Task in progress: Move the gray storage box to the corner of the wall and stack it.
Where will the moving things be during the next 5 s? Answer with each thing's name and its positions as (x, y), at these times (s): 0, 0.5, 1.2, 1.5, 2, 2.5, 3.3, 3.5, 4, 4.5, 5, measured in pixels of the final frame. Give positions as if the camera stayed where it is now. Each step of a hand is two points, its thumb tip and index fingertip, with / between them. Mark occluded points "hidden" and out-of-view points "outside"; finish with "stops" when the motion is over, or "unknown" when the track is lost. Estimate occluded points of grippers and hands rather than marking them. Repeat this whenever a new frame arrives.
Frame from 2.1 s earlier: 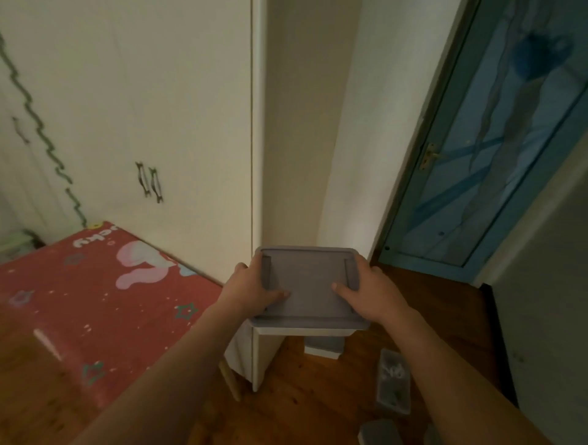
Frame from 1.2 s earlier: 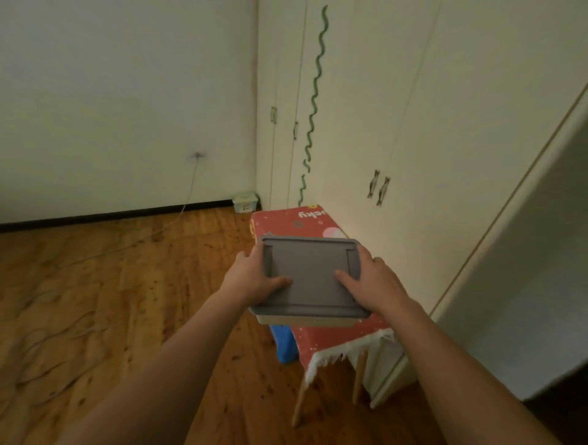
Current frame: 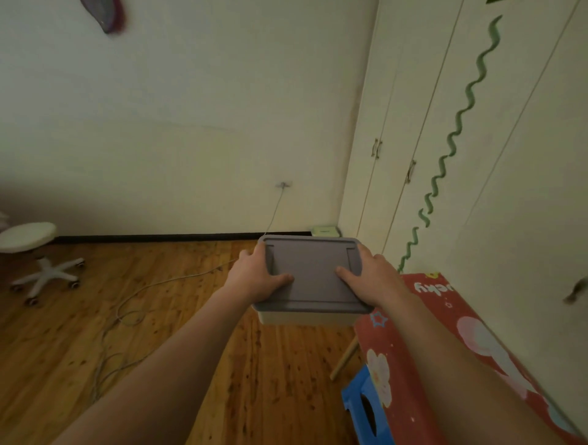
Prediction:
white storage box with gray lid: (311, 276) (324, 231) (294, 192) (294, 183) (307, 175) (319, 161) (318, 156) (318, 156) (326, 160) (331, 170) (330, 183)
left hand: (294, 274)/(262, 237) (310, 228)/(283, 204) (284, 188)/(267, 174) (285, 179)/(271, 166) (299, 171)/(288, 162) (310, 159)/(301, 150) (309, 155)/(304, 148) (310, 156)/(305, 148) (318, 160)/(313, 153) (324, 171)/(319, 164) (322, 184)/(319, 177)
right hand: (336, 264)/(358, 237) (343, 219)/(361, 201) (308, 185)/(322, 175) (307, 178)/(321, 170) (318, 170)/(330, 164) (328, 158)/(338, 152) (326, 154)/(333, 150) (327, 155)/(334, 150) (333, 159)/(339, 156) (338, 171)/(342, 167) (337, 185)/(341, 180)

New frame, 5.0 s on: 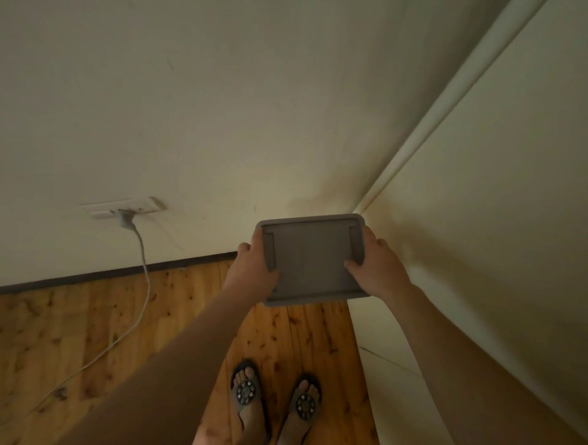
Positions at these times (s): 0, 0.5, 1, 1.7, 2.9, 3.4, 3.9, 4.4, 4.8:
white storage box with gray lid: (313, 259) (304, 263) (301, 256) (301, 261) (301, 264) (300, 263) (296, 266) stops
left hand: (281, 267)/(266, 221) (276, 273)/(266, 235) (274, 268)/(274, 243) (277, 275)/(279, 251) (280, 280)/(273, 256) (281, 277)/(274, 254) (284, 275)/(280, 260) (284, 267)/(267, 243) (272, 264)/(255, 236)
right hand: (346, 258)/(364, 219) (329, 263)/(341, 234) (325, 257)/(334, 235) (321, 262)/(329, 243) (319, 269)/(329, 247) (318, 269)/(328, 246) (321, 267)/(330, 254) (322, 251)/(333, 238) (323, 243)/(341, 223)

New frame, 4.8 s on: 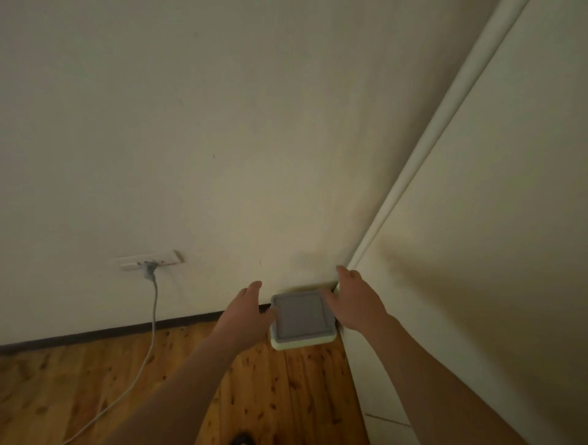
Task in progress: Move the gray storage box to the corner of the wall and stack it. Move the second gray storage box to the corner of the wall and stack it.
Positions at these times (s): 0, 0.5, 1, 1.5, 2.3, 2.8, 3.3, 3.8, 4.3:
left hand: (277, 303)/(261, 277) (266, 271)/(246, 235) (88, 375)/(94, 266) unknown
right hand: (323, 283)/(339, 265) (338, 255)/(369, 226) (290, 415)/(406, 300) unknown

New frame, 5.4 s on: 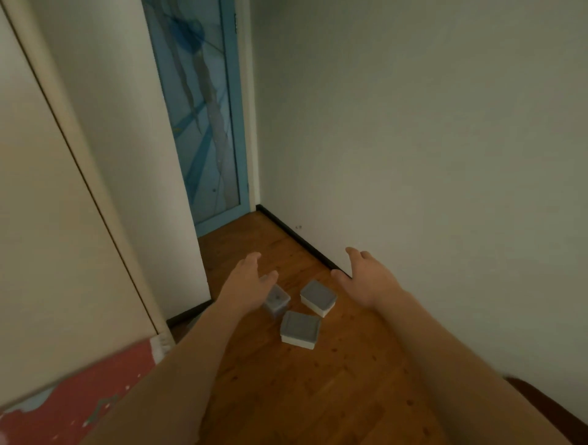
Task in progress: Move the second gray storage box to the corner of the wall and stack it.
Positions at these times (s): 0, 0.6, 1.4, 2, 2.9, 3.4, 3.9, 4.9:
left hand: (276, 269)/(259, 249) (264, 233)/(244, 225) (203, 231)/(186, 233) (197, 239)/(184, 245) (192, 276)/(178, 285) (195, 301)/(185, 308) (201, 321)/(188, 327) (204, 314)/(186, 326)
right hand: (333, 265)/(349, 245) (303, 219)/(310, 207) (231, 216)/(236, 207) (221, 225)/(221, 219) (204, 259)/(211, 267) unknown

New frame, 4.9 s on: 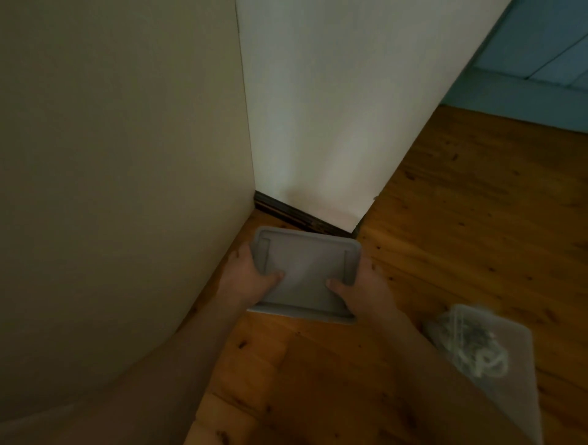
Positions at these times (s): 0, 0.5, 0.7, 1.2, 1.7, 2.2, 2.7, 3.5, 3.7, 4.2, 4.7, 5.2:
white storage box with gray lid: (305, 274) (353, 251) (463, 151) hidden hidden hidden hidden hidden hidden hidden hidden hidden
left hand: (289, 272)/(250, 244) (319, 234)/(228, 187) outside unknown
right hand: (326, 278)/(362, 248) (435, 243)/(495, 166) unknown

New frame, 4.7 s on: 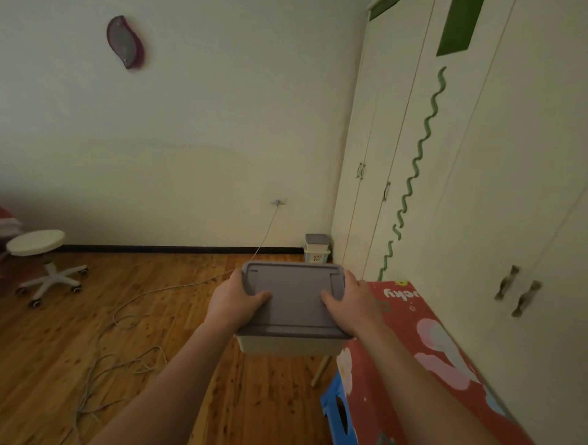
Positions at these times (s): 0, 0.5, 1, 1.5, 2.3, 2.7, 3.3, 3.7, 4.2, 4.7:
white storage box with gray lid: (293, 303) (293, 252) (275, 223) (284, 206) (306, 188) (307, 182) (312, 175) (321, 170) (323, 173) (321, 190)
left hand: (271, 289)/(250, 273) (269, 241)/(246, 227) (257, 209)/(238, 201) (268, 195)/(255, 188) (294, 182)/(283, 175) (297, 178)/(287, 174) (304, 172)/(296, 168) (314, 169)/(305, 166) (315, 171)/(308, 168) (314, 188)/(308, 185)
right hand: (322, 287)/(343, 266) (315, 238)/(333, 226) (295, 212)/(312, 204) (305, 200)/(315, 199) (320, 184)/(326, 183) (319, 178)/(327, 177) (323, 172)/(327, 172) (332, 168)/(334, 166) (334, 171)/(336, 170) (332, 188)/(334, 186)

